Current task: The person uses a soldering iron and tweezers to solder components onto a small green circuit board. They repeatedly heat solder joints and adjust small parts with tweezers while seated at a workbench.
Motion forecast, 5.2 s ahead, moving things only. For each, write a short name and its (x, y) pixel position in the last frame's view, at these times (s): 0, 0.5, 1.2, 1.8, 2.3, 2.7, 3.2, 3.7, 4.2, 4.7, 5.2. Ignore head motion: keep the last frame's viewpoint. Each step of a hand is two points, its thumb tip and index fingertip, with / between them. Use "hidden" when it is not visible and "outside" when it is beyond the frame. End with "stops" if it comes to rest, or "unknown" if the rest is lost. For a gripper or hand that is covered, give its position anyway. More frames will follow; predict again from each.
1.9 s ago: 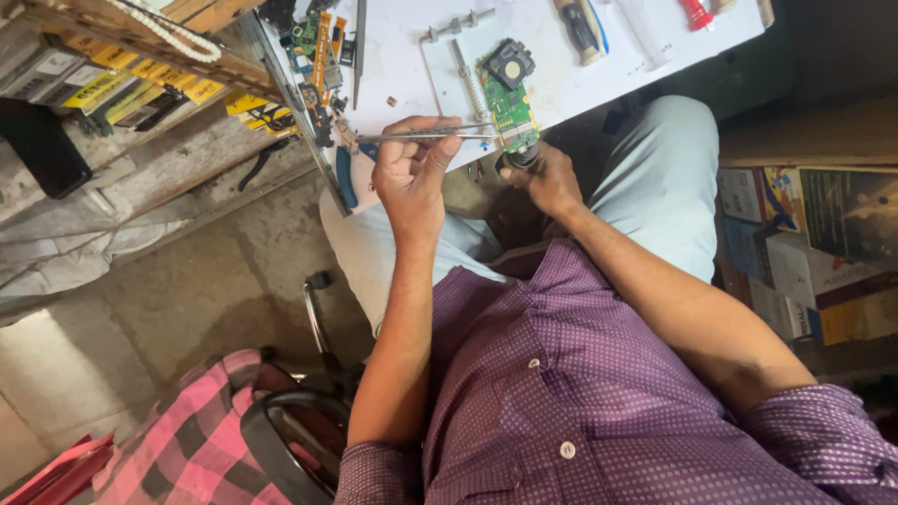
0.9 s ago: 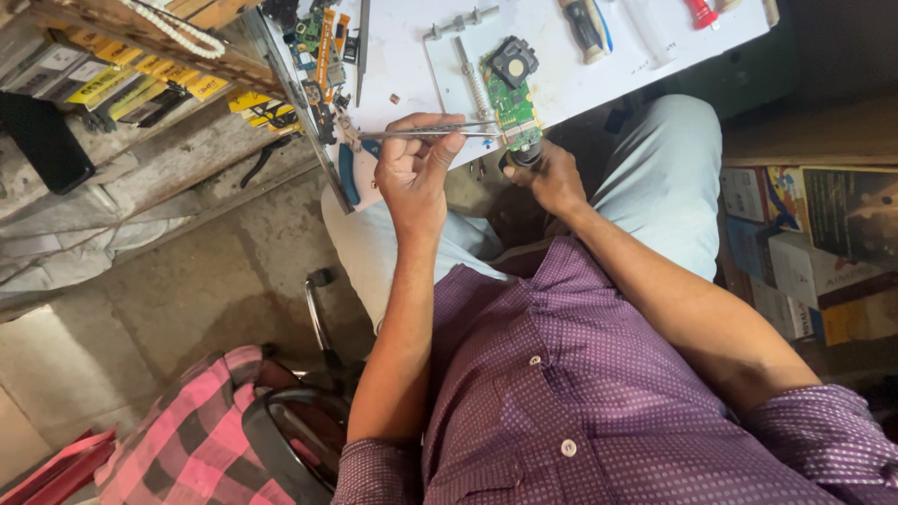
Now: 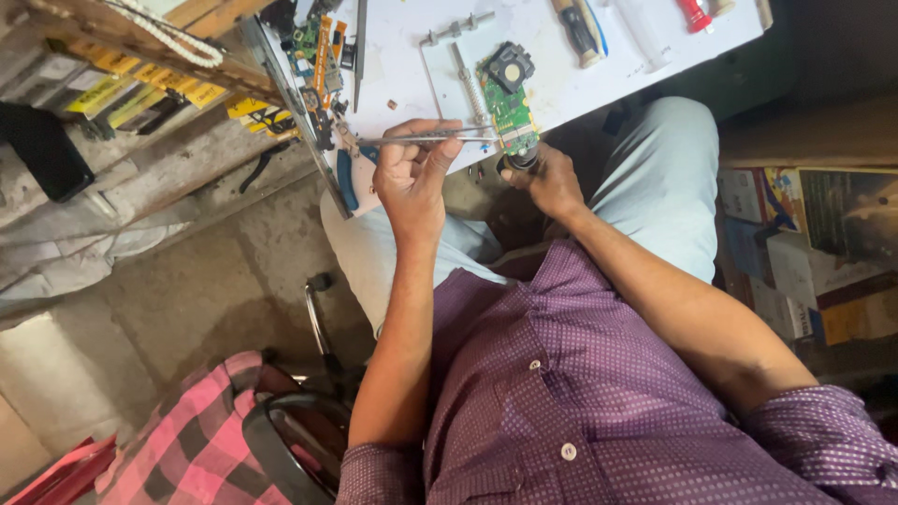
metal tweezers: (427, 137) (426, 136) (427, 137) (421, 138) (422, 145) (427, 147) (418, 94) (424, 73) (425, 80) (425, 80) (433, 166)
left hand: (456, 139)/(436, 122) (456, 143)/(434, 124) (457, 141)/(437, 124) (453, 143)/(433, 125) (453, 153)/(430, 132) (459, 155)/(436, 133) (454, 93)/(427, 77) (456, 75)/(435, 61) (457, 79)/(435, 66) (453, 78)/(431, 65) (462, 164)/(441, 153)
right hand: (504, 173)/(513, 156) (504, 171)/(511, 153) (504, 174)/(512, 154) (501, 179)/(508, 163) (499, 193)/(502, 167) (507, 196)/(512, 164) (509, 192)/(513, 161) (506, 188)/(509, 157) stops

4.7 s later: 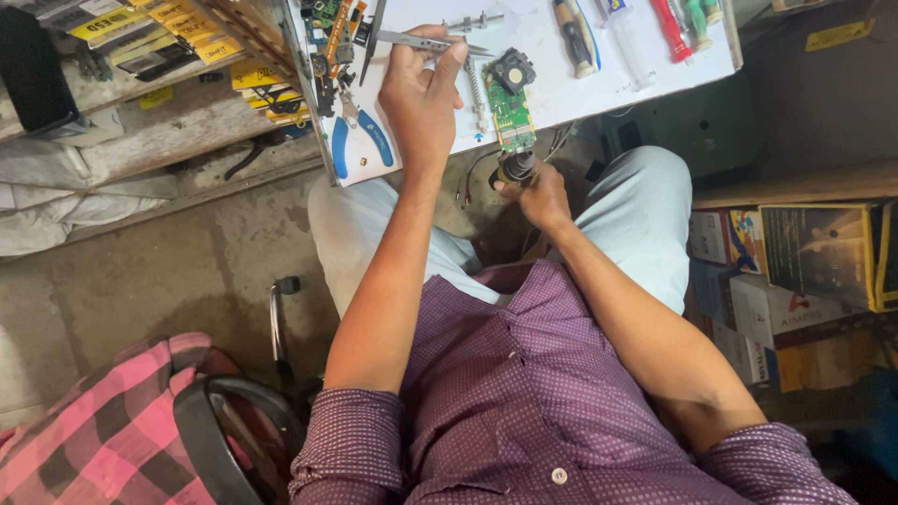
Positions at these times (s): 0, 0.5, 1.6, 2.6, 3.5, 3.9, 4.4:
metal tweezers: (434, 45) (429, 126) (438, 130) stops
left hand: (460, 45)/(441, 32) (457, 128)/(439, 115) (467, 135)/(448, 120) stops

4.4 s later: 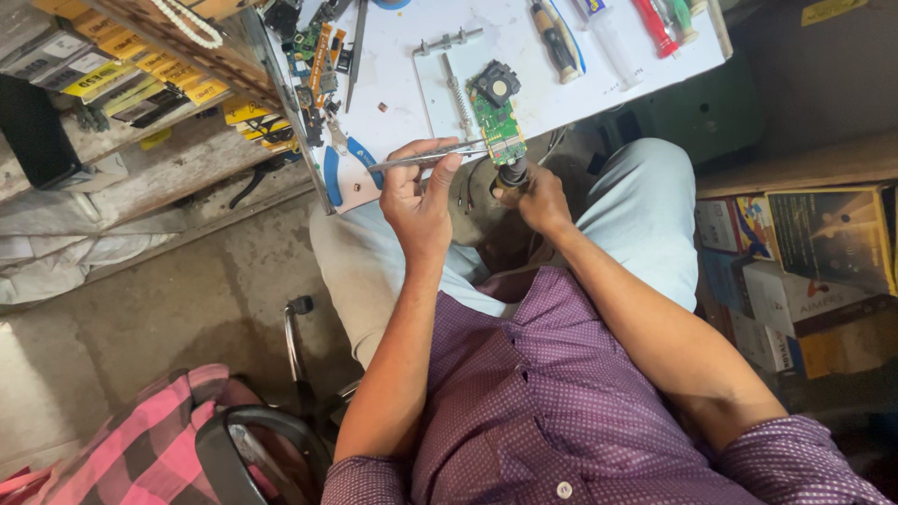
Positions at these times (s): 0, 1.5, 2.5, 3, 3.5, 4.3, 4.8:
metal tweezers: (428, 156) (428, 155) (426, 155) (426, 156) (422, 160) (423, 211) (375, 221)
black and yellow hot-air soldering gun: (512, 173) (511, 173) (510, 174) (509, 174) (502, 194) (476, 229) (477, 232)
left hand: (454, 158)/(434, 144) (454, 158)/(432, 145) (453, 158)/(433, 144) (453, 159)/(433, 145) (453, 162)/(432, 146) (453, 211)/(431, 198) (410, 212)/(383, 202)
right hand: (496, 193)/(504, 175) (495, 192)/(504, 175) (493, 194)/(503, 175) (493, 192)/(502, 170) (496, 210)/(500, 178) (494, 235)/(476, 209) (487, 250)/(479, 218)

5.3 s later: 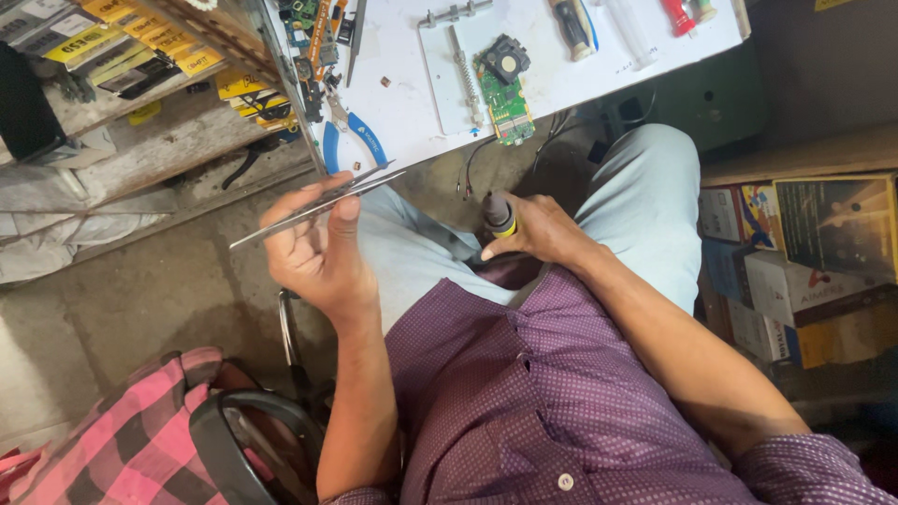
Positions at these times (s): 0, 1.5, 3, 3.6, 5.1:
metal tweezers: (320, 208) (324, 209) (387, 202) (376, 204) (434, 68)
black and yellow hot-air soldering gun: (501, 217) (484, 222) (473, 216) (478, 224) (542, 166)
left hand: (350, 198)/(313, 194) (353, 202)/(317, 196) (424, 197)/(394, 183) (411, 201)/(376, 188) (469, 76)/(439, 53)
right hand: (484, 256)/(495, 214) (484, 248)/(483, 208) (490, 222)/(479, 193) (482, 244)/(475, 212) (503, 173)/(517, 149)

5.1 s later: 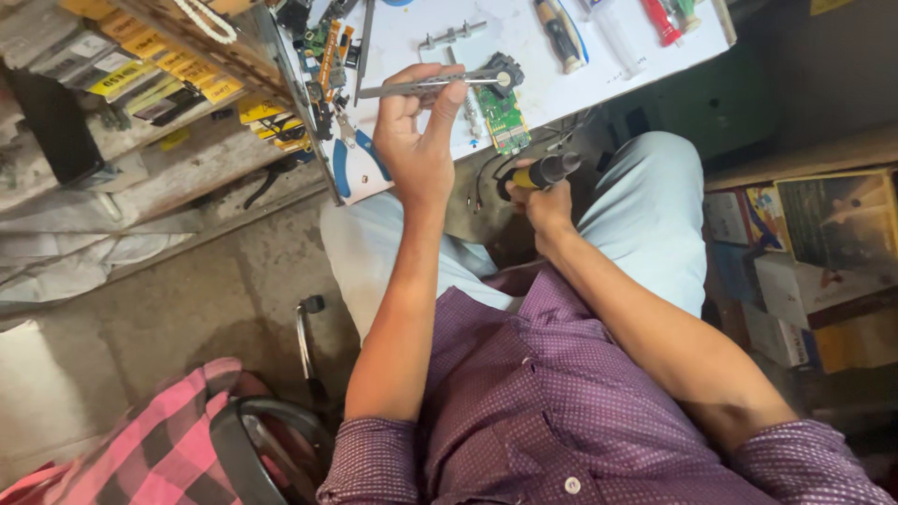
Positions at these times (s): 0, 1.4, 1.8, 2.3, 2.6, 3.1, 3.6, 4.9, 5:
metal tweezers: (428, 84) (424, 87) (423, 88) (421, 89) (430, 97) (436, 116) (454, 127) (443, 137) (443, 138)
black and yellow hot-air soldering gun: (540, 174) (541, 177) (542, 178) (533, 184) (527, 183) (516, 162) stops
left hand: (460, 90)/(433, 71) (448, 90)/(425, 72) (447, 92)/(425, 73) (446, 93)/(424, 75) (452, 101)/(431, 84) (466, 119)/(448, 103) (472, 134)/(452, 118) (464, 136)/(447, 122) (462, 137)/(444, 123)
right hand: (503, 182)/(516, 159) (519, 181)/(519, 155) (519, 182)/(519, 155) (511, 201)/(511, 174) (503, 200)/(506, 179) (493, 172)/(505, 152) (495, 169)/(505, 150) (500, 171)/(507, 141) (499, 170)/(506, 141)

